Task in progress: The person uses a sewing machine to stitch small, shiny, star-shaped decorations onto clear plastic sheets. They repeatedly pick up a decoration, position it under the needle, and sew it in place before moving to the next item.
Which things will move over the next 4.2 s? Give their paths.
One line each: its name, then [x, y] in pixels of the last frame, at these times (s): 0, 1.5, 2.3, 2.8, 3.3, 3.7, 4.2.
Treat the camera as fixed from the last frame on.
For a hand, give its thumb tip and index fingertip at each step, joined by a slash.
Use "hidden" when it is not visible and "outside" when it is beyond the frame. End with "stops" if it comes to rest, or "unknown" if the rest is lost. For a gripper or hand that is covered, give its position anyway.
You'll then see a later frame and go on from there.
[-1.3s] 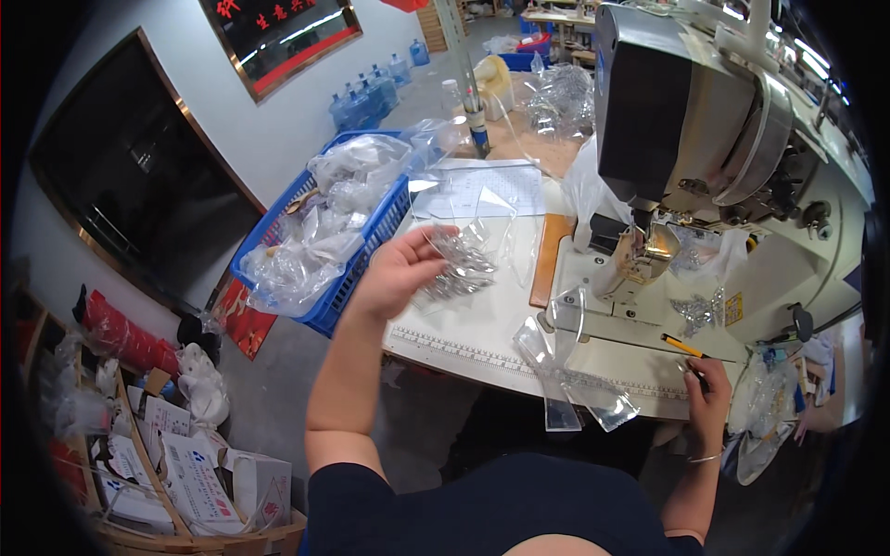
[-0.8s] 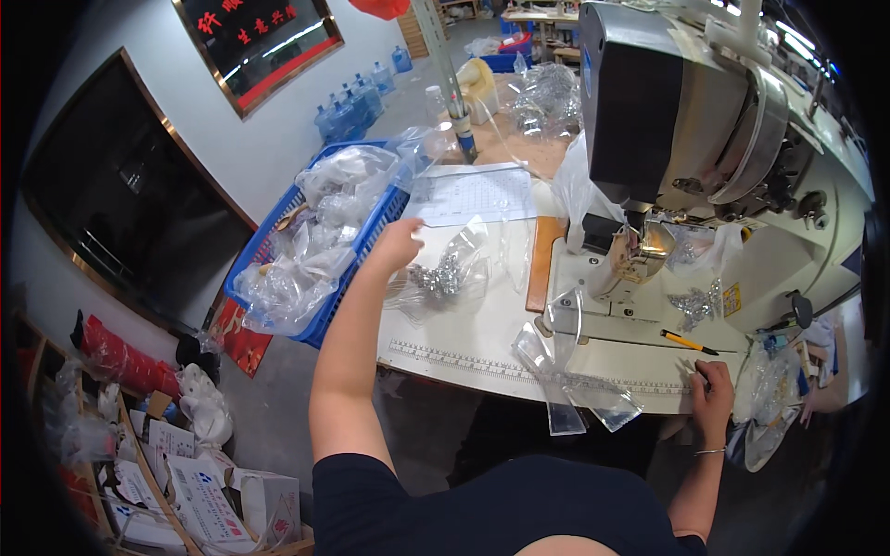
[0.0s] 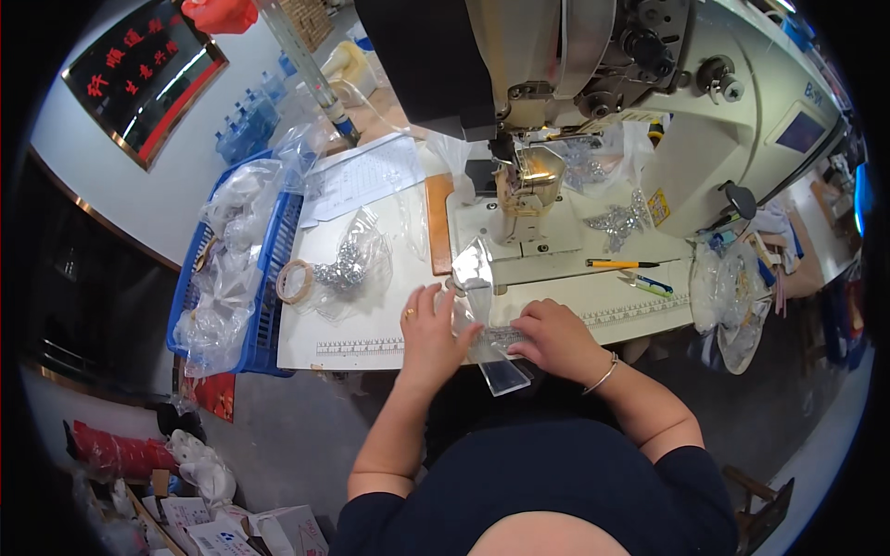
clear plastic strap piece: [487, 334] [456, 327] [462, 309] [461, 305] [466, 303] [498, 321] [509, 360]
left hand: [469, 322]/[454, 290] [462, 337]/[436, 308] [453, 309]/[452, 305] [459, 301]/[460, 304] [446, 310]/[443, 309] [515, 348]/[488, 295] [517, 402]/[528, 314]
right hand: [516, 353]/[520, 330] [451, 318]/[442, 305] [456, 324]/[474, 310] [461, 314]/[474, 308] [495, 297]/[488, 289] [534, 301]/[528, 299] [594, 327]/[575, 321]

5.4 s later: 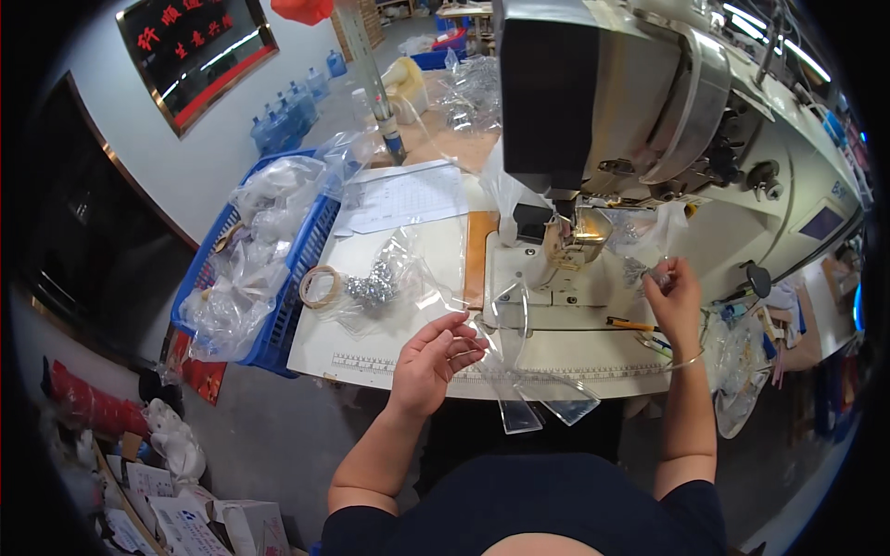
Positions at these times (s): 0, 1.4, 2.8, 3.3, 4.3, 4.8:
clear plastic strap piece: [448, 309] [514, 343] [504, 344] stops
silver rhinestone butterfly decoration: [644, 274] [517, 326] [503, 333] stops
left hand: [448, 335]/[463, 315] [507, 347]/[511, 339] [503, 350]/[491, 341] [504, 348]/[492, 340] [504, 346]/[484, 334] [495, 346]/[500, 334]
right hand: [646, 287]/[655, 275] [523, 332]/[527, 340] [518, 337]/[517, 341] [520, 336]/[522, 343] [516, 340]/[515, 343] [514, 332]/[516, 341]

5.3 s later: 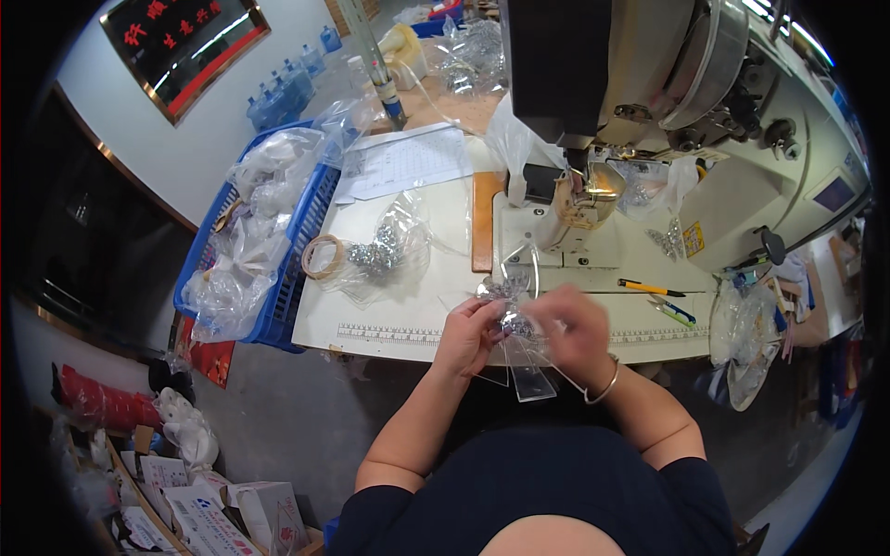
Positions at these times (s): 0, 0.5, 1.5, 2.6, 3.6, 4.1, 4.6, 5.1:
silver rhinestone butterfly decoration: [509, 306] [512, 310] [512, 315] [511, 316] [517, 323] stops
left hand: [497, 304]/[500, 298] [505, 318]/[502, 310] [478, 307]/[506, 294] [481, 309]/[509, 298] [488, 314]/[508, 305] stops

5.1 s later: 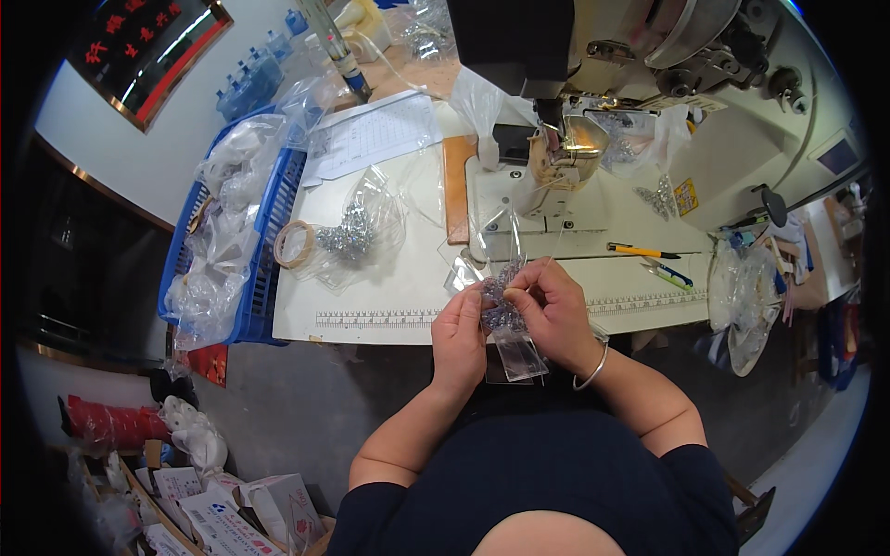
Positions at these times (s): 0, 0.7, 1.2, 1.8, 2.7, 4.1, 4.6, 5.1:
clear plastic strap piece: [499, 303] [501, 302] [500, 289] [504, 289] [505, 293] [481, 298] [464, 282] [465, 273]
silver rhinestone butterfly decoration: [499, 300] [499, 298] [495, 283] [499, 283] [501, 290] [478, 288] [456, 263] [457, 244]
left hand: [470, 293]/[491, 280] [497, 307]/[488, 284] [497, 298]/[491, 278] [497, 287]/[494, 271] [496, 301]/[494, 279] [473, 293]/[463, 275] [454, 275]/[441, 263] [456, 253]/[441, 247]
right hand: [511, 295]/[519, 289] [511, 284]/[524, 280] [512, 273]/[519, 271] [515, 276]/[526, 274] [516, 274]/[527, 273] [520, 309]/[525, 300] [520, 288]/[548, 254] [492, 281]/[488, 294]

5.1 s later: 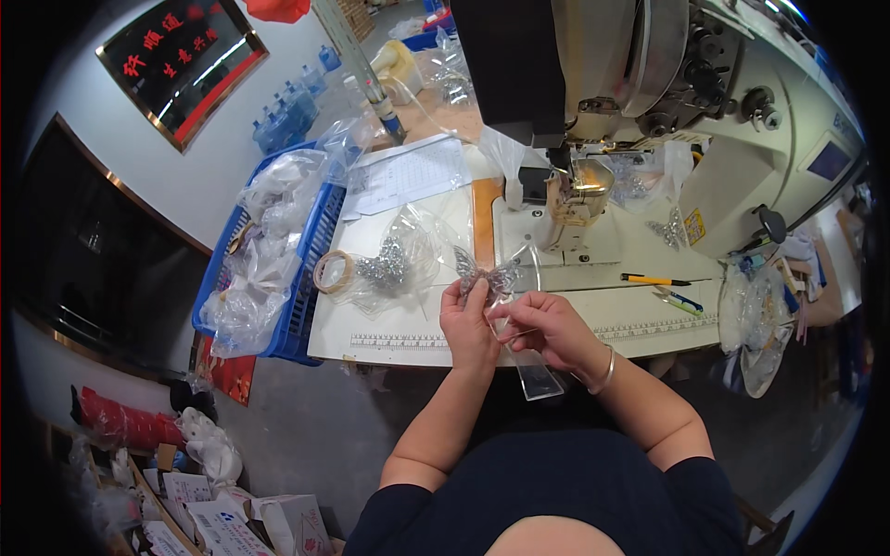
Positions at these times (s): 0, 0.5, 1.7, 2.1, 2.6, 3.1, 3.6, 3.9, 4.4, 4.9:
clear plastic strap piece: [491, 300] [494, 301] [509, 313] [520, 315] [520, 331] [501, 308] [517, 302] [512, 303] [507, 323] [500, 335]
silver rhinestone butterfly decoration: [484, 275] [479, 271] [501, 302] [512, 308] [506, 323] [495, 302] [513, 297] [510, 300] [508, 334] [505, 360]
left hand: [483, 283]/[470, 278] [480, 280]/[468, 274] [505, 315]/[494, 296] [523, 322]/[508, 300] [449, 312]/[498, 314] [487, 308]/[476, 274] [498, 306]/[491, 275] [488, 308]/[492, 274] [475, 311]/[487, 279] [461, 344]/[485, 315]
right hand: [514, 307]/[511, 319] [522, 309]/[524, 321] [519, 317]/[525, 307] [526, 304]/[533, 307] [532, 315]/[533, 308] [566, 262]/[555, 239] [546, 303]/[545, 273] [533, 308]/[530, 290] [540, 341]/[532, 329] [538, 368]/[526, 357]

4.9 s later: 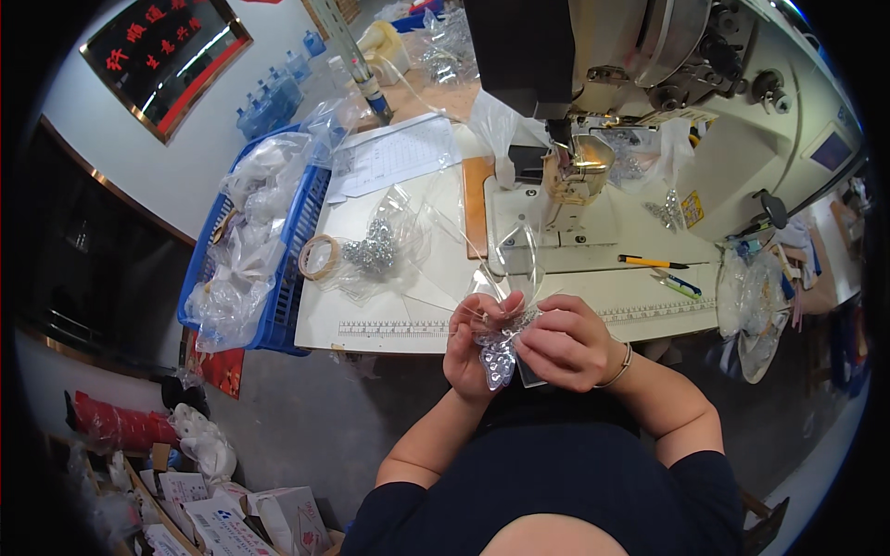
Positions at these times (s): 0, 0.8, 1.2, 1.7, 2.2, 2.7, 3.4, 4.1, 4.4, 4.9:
clear plastic strap piece: [496, 320] [507, 314] [508, 317] [529, 322] [522, 331] [545, 313] stops
silver rhinestone butterfly decoration: [502, 346] [507, 314] [508, 314] [532, 317] [520, 327] [543, 306] stops
left hand: [455, 331]/[480, 300] [473, 304]/[491, 278] [479, 305]/[498, 279] [523, 339]/[538, 335] [513, 322]/[521, 293] [509, 295]/[535, 278] [522, 304]/[544, 288] [520, 304]/[544, 291] [519, 306]/[543, 292] [540, 321]/[539, 297]
right hand: [537, 354]/[524, 343] [532, 321]/[530, 310] [536, 316]/[534, 307] [553, 295]/[537, 301] [534, 319]/[530, 320] [567, 291]/[568, 291] [561, 309]/[565, 305] [562, 311]/[568, 307] [560, 312]/[566, 308] [555, 316]/[564, 311]

